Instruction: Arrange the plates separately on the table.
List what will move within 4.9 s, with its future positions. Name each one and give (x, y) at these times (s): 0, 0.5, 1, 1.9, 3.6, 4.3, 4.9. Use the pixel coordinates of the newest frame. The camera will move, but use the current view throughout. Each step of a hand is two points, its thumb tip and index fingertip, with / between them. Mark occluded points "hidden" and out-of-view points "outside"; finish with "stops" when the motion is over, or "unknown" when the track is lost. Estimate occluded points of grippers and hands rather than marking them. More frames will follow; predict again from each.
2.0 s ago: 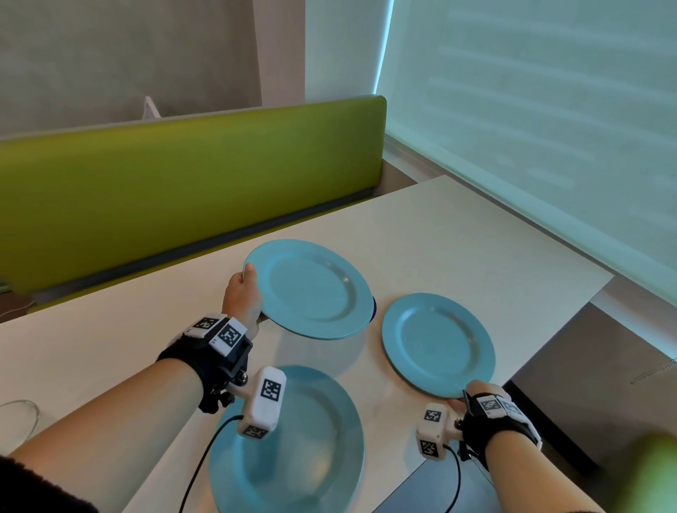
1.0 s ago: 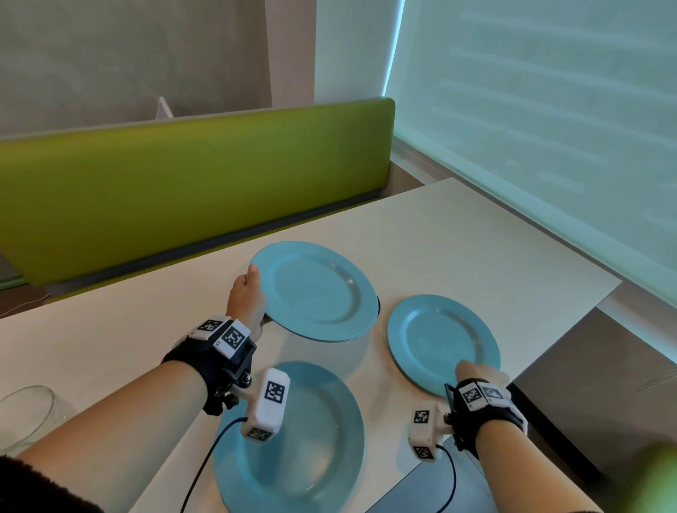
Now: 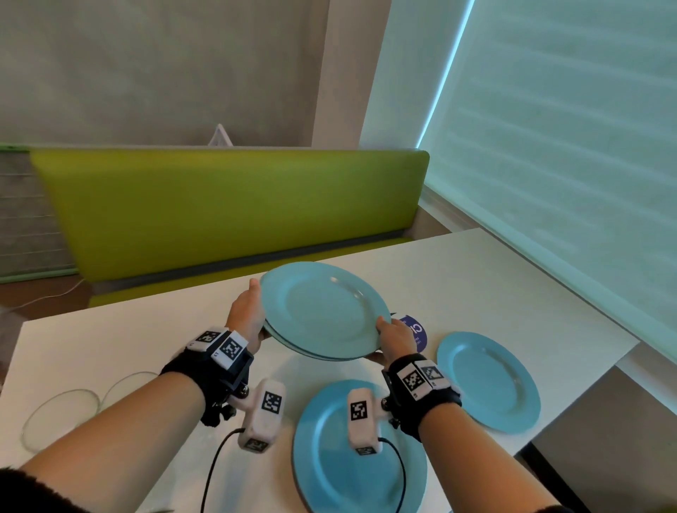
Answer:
light blue plate: (324, 309) (226, 287) (211, 287) (206, 285) (406, 284) (402, 281) (402, 280)
light blue plate: (322, 315) (350, 312) (313, 322) (294, 308) stops
left hand: (254, 280)/(271, 288) (166, 276)/(174, 285) (142, 282)/(153, 290) (134, 280)/(147, 286) (299, 276)/(298, 283) (301, 280)/(300, 286) (299, 281)/(297, 288)
right hand: (376, 319)/(371, 322) (387, 323)/(386, 325) (340, 325)/(339, 333) (310, 325)/(315, 327) (429, 300)/(425, 306) (419, 287)/(420, 301) (421, 284)/(421, 298)

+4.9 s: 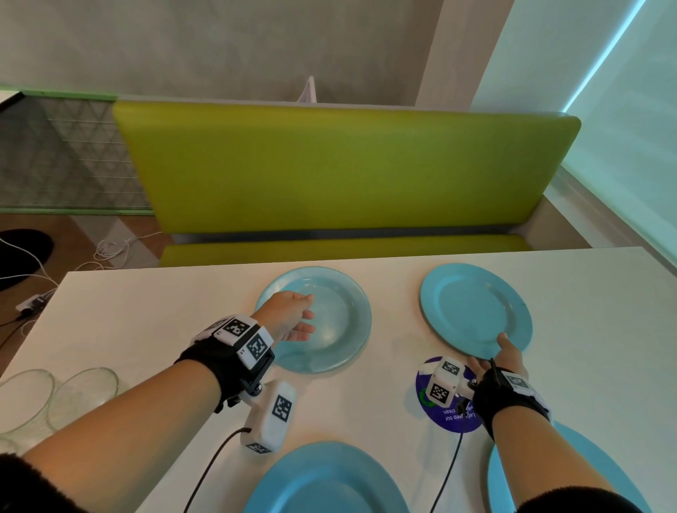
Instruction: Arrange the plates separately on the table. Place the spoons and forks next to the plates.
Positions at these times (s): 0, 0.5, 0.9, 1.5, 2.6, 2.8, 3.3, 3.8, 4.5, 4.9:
bunch of gold spoons and forks: outside outside outside outside outside outside outside outside outside (339, 446)
left hand: (311, 295)/(310, 301) (311, 300)/(310, 308) (313, 323)/(312, 331) outside outside outside outside outside outside (332, 483)/(325, 507)
right hand: (501, 330)/(498, 346) (498, 327)/(497, 345) (498, 366)/(495, 381) outside outside outside outside outside outside outside

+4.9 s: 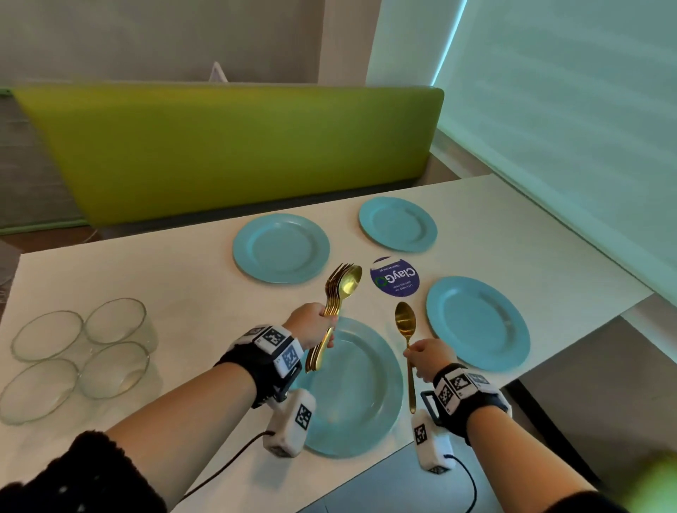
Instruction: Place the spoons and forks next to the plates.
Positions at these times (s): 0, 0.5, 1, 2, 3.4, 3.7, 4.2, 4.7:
bunch of gold spoons and forks: (331, 311) (331, 307) (339, 310) (349, 307) (408, 277) (401, 276) (399, 278) (395, 282)
gold spoon: (408, 349) (399, 358) (395, 359) (389, 367) stops
gold spoon: hidden hidden hidden hidden (501, 300) (517, 304) (512, 307) (503, 304)
left hand: (336, 316)/(336, 325) (338, 310)/(341, 318) (347, 312)/(350, 320) (359, 308)/(362, 316) (418, 276)/(422, 279) (412, 275)/(417, 278) (412, 276)/(413, 279) (410, 278)/(407, 282)
right hand: (405, 351)/(406, 362) (401, 355)/(402, 360) (400, 356)/(401, 357) (407, 344)/(409, 348) (509, 292)/(504, 297) (525, 295)/(526, 304) (522, 301)/(525, 310) (519, 299)/(515, 305)

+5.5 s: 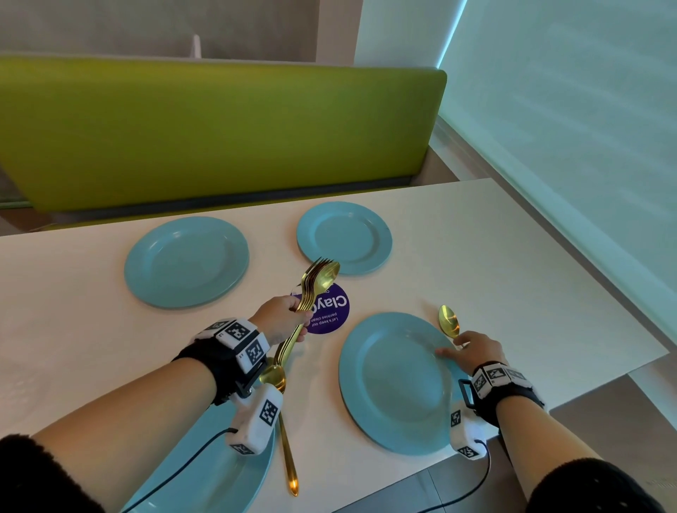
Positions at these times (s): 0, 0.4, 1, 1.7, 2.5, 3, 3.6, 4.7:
light blue plate: (404, 382) (406, 383) (406, 384) (388, 357) stops
bunch of gold spoons and forks: (303, 310) (297, 309) (291, 311) (238, 330) (217, 250) (232, 243) stops
gold spoon: hidden hidden hidden (249, 331) (383, 224) (395, 231) (387, 225) (385, 230)
left hand: (310, 310)/(312, 314) (305, 310)/(306, 312) (297, 311)/(298, 312) (253, 341)/(243, 349) (223, 256)/(218, 261) (234, 249)/(236, 251) (233, 251)/(233, 253) (244, 254)/(244, 255)
right hand: (437, 349)/(454, 345) (443, 358)/(459, 353) (427, 332)/(441, 325) (257, 336)/(256, 331) (395, 227)/(400, 234) (405, 241)/(408, 247) (391, 235)/(399, 243) (265, 241)/(260, 240)

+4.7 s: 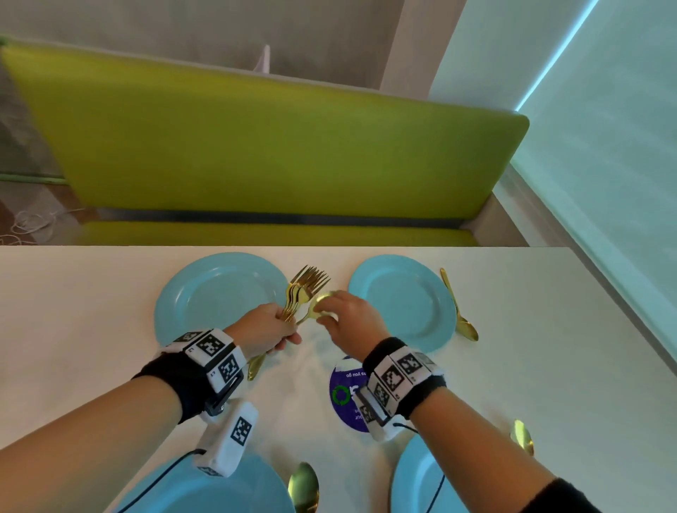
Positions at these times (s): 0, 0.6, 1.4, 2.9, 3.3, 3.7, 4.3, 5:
bunch of gold spoons and forks: (285, 315) (231, 311) (207, 301) (235, 317) (208, 300) (220, 300) (209, 307) (210, 315)
gold spoon: (305, 318) (302, 320) (298, 311) stops
gold fork: hidden hidden hidden hidden (293, 303) (336, 308) (345, 304) (342, 304)
left hand: (293, 323)/(293, 328) (234, 315)/(238, 323) (205, 303)/(214, 305) (245, 316)/(249, 335) (210, 303)/(216, 311) (222, 299)/(229, 303) (212, 305)/(218, 309) (214, 314)/(220, 320)
right hand: (320, 314)/(313, 308) (311, 318)/(306, 321) (304, 314)/(309, 316) (245, 319)/(239, 320) (303, 303)/(302, 306) (337, 312)/(339, 309) (350, 311)/(355, 314) (343, 306)/(358, 306)

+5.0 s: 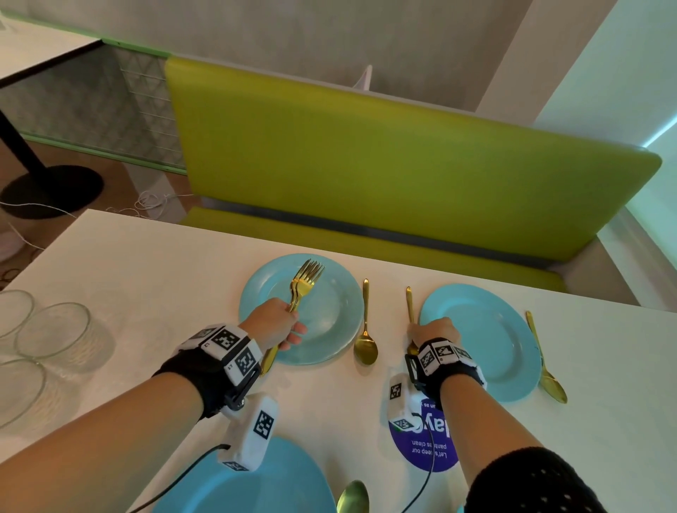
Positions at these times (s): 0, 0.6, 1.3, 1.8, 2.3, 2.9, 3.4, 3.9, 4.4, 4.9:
bunch of gold spoons and forks: (291, 309) (286, 347) (127, 365) (130, 271) (145, 259) (152, 262) (160, 267) (170, 287) (177, 396) (153, 510)
gold fork: hidden (308, 355) (180, 408) (229, 331) (224, 310) (238, 299) (238, 297) (231, 296) stops
gold fork: hidden hidden hidden hidden hidden hidden hidden hidden (177, 397) outside
left hand: (294, 309)/(299, 316) (300, 365)/(297, 374) (152, 361)/(139, 392) (127, 268)/(143, 281) (142, 254)/(157, 261) (147, 259)/(164, 263) (153, 264)/(170, 265) (166, 284)/(181, 285) (161, 408)/(183, 409) outside
right hand: (412, 328)/(428, 332) (339, 355)/(337, 343) (190, 416)/(193, 410) (230, 326)/(235, 331) (238, 299)/(228, 307) (237, 300)/(252, 299) (232, 296)/(249, 301) (206, 285)/(213, 301) (173, 395)/(141, 422) (209, 512)/outside

